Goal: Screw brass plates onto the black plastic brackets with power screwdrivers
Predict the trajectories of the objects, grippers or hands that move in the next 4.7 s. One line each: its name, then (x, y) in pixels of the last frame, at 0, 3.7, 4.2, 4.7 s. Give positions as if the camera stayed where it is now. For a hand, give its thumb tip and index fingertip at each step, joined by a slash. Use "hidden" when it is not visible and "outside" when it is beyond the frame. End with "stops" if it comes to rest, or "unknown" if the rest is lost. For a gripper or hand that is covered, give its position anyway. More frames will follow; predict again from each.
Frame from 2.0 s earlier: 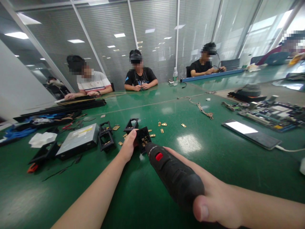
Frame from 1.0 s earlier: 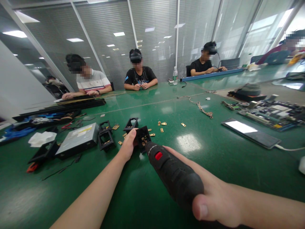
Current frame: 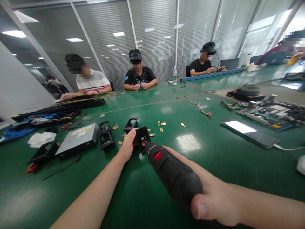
right hand: (199, 209)/(152, 147) (199, 212)/(151, 149) (202, 205)/(159, 150) (202, 207)/(153, 152)

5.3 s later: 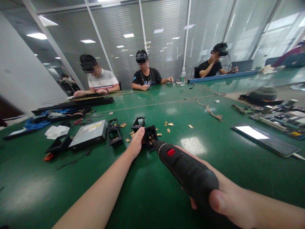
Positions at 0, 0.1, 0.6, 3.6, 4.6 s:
right hand: (220, 205)/(164, 150) (218, 204)/(162, 149) (216, 207)/(161, 147) (170, 194)/(164, 183) (179, 212)/(173, 194)

